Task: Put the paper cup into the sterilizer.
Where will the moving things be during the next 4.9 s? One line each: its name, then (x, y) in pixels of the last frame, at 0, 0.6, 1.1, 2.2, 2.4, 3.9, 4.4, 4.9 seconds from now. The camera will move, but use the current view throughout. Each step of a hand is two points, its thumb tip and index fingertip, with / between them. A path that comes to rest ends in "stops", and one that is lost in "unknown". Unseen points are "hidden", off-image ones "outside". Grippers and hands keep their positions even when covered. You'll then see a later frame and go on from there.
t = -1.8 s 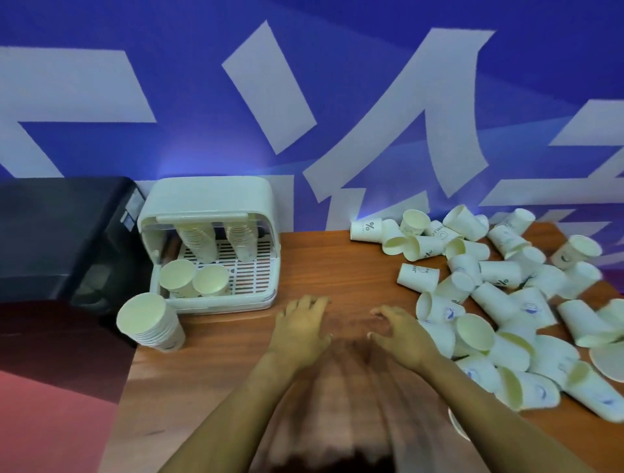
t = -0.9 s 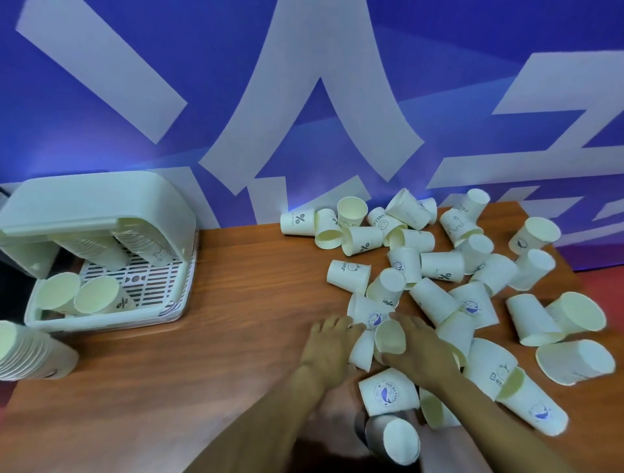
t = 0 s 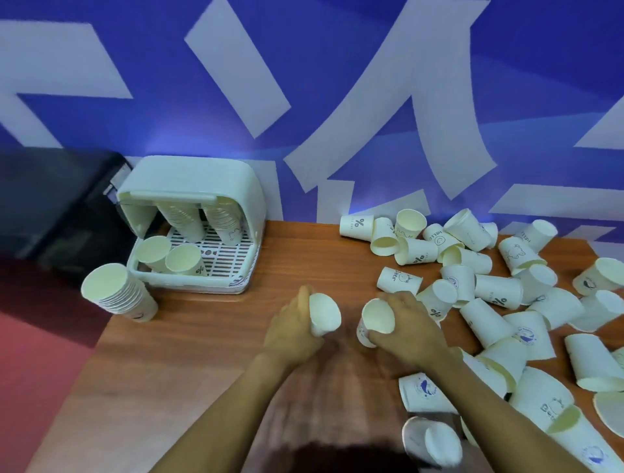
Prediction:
white paper cup: (323, 314) (212, 295) (116, 271) (146, 237) (152, 245) (151, 251) stops
white paper cup: (375, 322) (262, 301) (165, 287) (169, 251) (174, 255) (181, 259) stops
white paper cup with blue logo: (425, 392) (425, 392) (425, 392) (425, 392) (425, 392) (425, 392) (437, 388) (360, 340)
white paper cup with blue logo: (432, 442) (432, 442) (432, 442) (432, 442) (432, 442) (432, 442) (422, 446) (419, 363)
left hand: (326, 334)/(317, 299) (225, 308)/(217, 268) (135, 288)/(127, 248) (152, 251)/(143, 222) (160, 258)/(154, 229) (378, 381)/(377, 341) (440, 405)/(425, 363) (364, 360)/(349, 329)
right hand: (365, 329)/(378, 292) (258, 304)/(277, 264) (164, 296)/(183, 256) (160, 259)/(174, 231) (169, 272)/(183, 243) (397, 410)/(402, 384) (438, 469)/(421, 419) (441, 396)/(435, 344)

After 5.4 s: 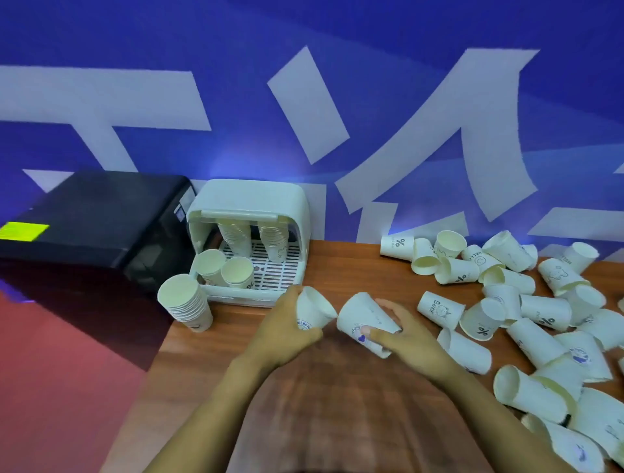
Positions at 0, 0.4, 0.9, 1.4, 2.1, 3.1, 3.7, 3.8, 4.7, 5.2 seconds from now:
white paper cup with blue logo: (313, 309) (220, 291) (185, 241) (202, 244) (207, 258) stops
white paper cup with blue logo: (368, 324) (284, 302) (247, 278) (232, 250) (232, 268) (239, 270) stops
white paper cup with bear print: (441, 310) (441, 310) (441, 310) (441, 310) (441, 310) (441, 310) (441, 310) (444, 308) (388, 308) (302, 306)
white paper cup with blue logo: (465, 351) (465, 351) (465, 351) (465, 351) (465, 351) (465, 351) (451, 350) (452, 351) (435, 328) (351, 318)
left hand: (322, 331)/(313, 294) (238, 304)/(222, 261) (191, 253)/(185, 222) (204, 252)/(198, 228) (201, 262)/(200, 242) (355, 314)/(354, 294) (425, 313)/(429, 283) (428, 310)/(437, 279) (404, 320)/(382, 290) (311, 318)/(294, 282)
right hand: (359, 329)/(371, 298) (282, 302)/(299, 275) (243, 292)/(258, 252) (226, 266)/(241, 235) (221, 279)/(240, 250) (399, 331)/(400, 314) (458, 365)/(445, 323) (460, 362)/(447, 324) (438, 333)/(432, 295) (344, 336)/(350, 292)

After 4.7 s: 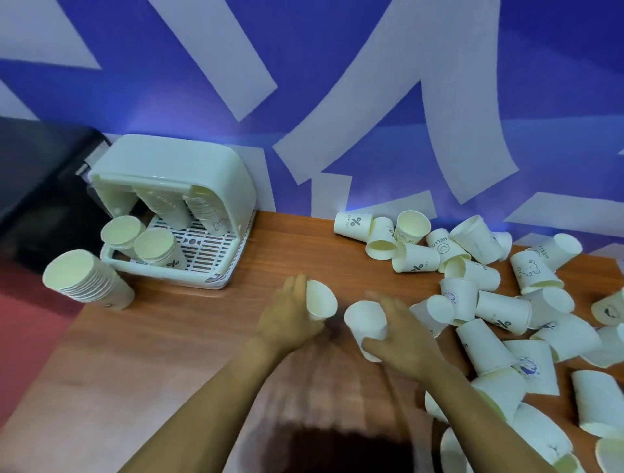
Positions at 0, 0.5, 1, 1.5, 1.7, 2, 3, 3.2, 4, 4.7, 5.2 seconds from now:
white paper cup with bear print: (320, 300) (210, 297) (122, 276) (105, 234) (95, 229) (93, 212) (126, 234) stops
white paper cup with blue logo: (367, 328) (274, 314) (194, 288) (173, 258) (166, 250) (160, 234) (159, 247) stops
white paper cup: (472, 399) (472, 399) (472, 399) (472, 399) (472, 399) (472, 399) (472, 399) (472, 399) (472, 399) (450, 393) (442, 399)
white paper cup with blue logo: (464, 464) (464, 464) (464, 464) (464, 464) (464, 464) (464, 464) (464, 464) (464, 464) (464, 464) (478, 470) (466, 468)
left hand: (327, 320)/(310, 282) (207, 317)/(196, 270) (105, 291)/(106, 244) (91, 248)/(88, 200) (85, 239)/(79, 194) (89, 219)/(75, 179) (127, 244)/(117, 205) (116, 237)/(111, 200) (197, 315)/(209, 288) (441, 414)/(459, 370) (429, 415)/(443, 377)
right hand: (362, 339)/(367, 292) (240, 341)/(261, 287) (139, 300)/(173, 264) (130, 265)/(161, 221) (124, 255)/(157, 214) (125, 237)/(154, 195) (138, 263)/(168, 229) (142, 263)/(161, 232) (261, 339)/(266, 321) outside/(475, 440) outside/(469, 431)

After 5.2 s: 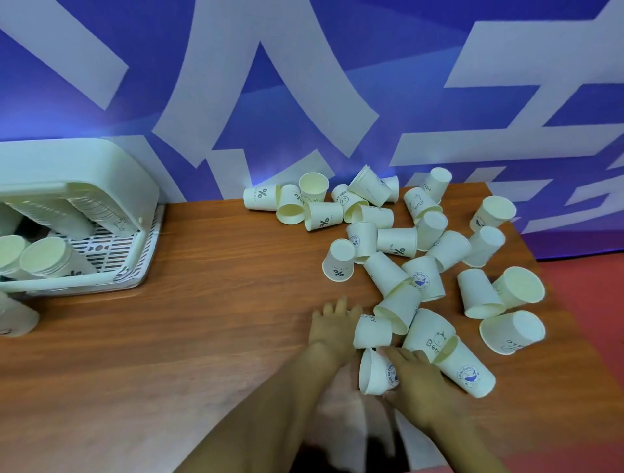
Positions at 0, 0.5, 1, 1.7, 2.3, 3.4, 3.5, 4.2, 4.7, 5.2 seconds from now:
white paper cup: (372, 332) (304, 312) (228, 311) (11, 315) outside (27, 251) (27, 251) (4, 256) stops
white paper cup with blue logo: (378, 372) (336, 332) (253, 327) outside outside (41, 254) (41, 254) (51, 254) stops
left hand: (346, 341)/(354, 306) (300, 334)/(284, 298) (208, 330)/(196, 293) outside outside (15, 254)/(10, 223) (14, 253)/(9, 222) outside/(12, 248) (60, 283)/(74, 253) (249, 287)/(253, 260)
right hand: (378, 386)/(377, 342) (332, 349)/(345, 296) (255, 344)/(272, 292) outside/(19, 285) outside (16, 274)/(47, 226) (18, 276)/(49, 226) (49, 307)/(70, 270) (116, 294)/(130, 260) (308, 274)/(313, 249)

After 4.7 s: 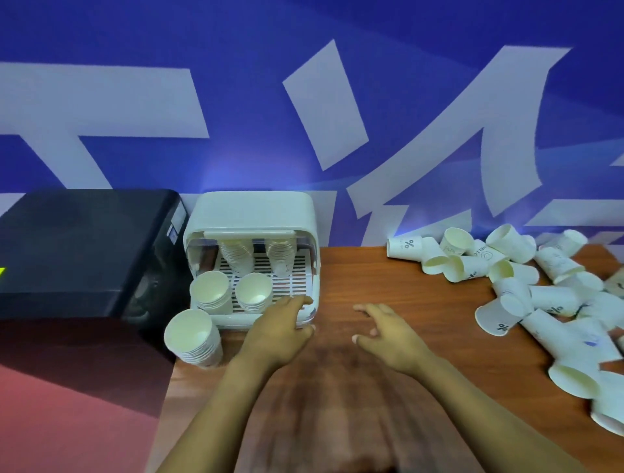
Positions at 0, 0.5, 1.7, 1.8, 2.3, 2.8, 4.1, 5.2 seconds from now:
white paper cup with percent sign: (501, 314) (496, 314) (490, 320) (478, 318) (428, 307) (376, 314) (209, 267) (216, 290)
white paper cup with small print: (513, 292) (513, 292) (512, 296) (512, 296) (508, 288) (461, 299) (261, 276) (253, 289)
left hand: (314, 324)/(314, 295) (461, 338)/(450, 310) (511, 319)/(496, 294) (500, 317)/(483, 294) (449, 324)/(426, 288) (391, 339)/(371, 297) (213, 282)/(191, 247) (226, 301)/(206, 278)
right hand: (353, 336)/(352, 304) (504, 328)/(497, 303) (506, 293)/(519, 277) (506, 293)/(519, 278) (502, 292)/(509, 259) (462, 308)/(462, 265) (256, 293)/(262, 246) (250, 302)/(258, 262)

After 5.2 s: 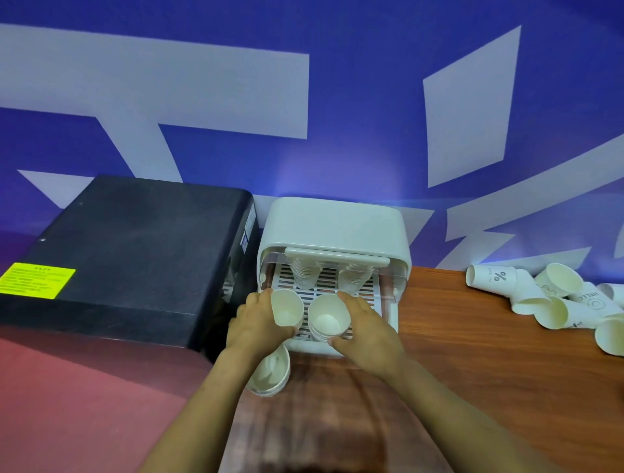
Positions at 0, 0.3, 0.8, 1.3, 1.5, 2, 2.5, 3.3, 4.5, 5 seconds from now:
nested white paper cups: outside outside outside outside outside outside outside outside outside (587, 376)
left hand: (301, 328)/(276, 295) (302, 321)/(272, 278) (395, 366)/(384, 312) (489, 403)/(474, 355) (570, 412)/(546, 363) outside outside outside outside (583, 411)/(557, 354)
right hand: (329, 335)/(338, 286) (335, 344)/(344, 289) (441, 396)/(441, 339) (556, 422)/(550, 364) outside/(615, 372) outside outside outside outside outside/(618, 399)

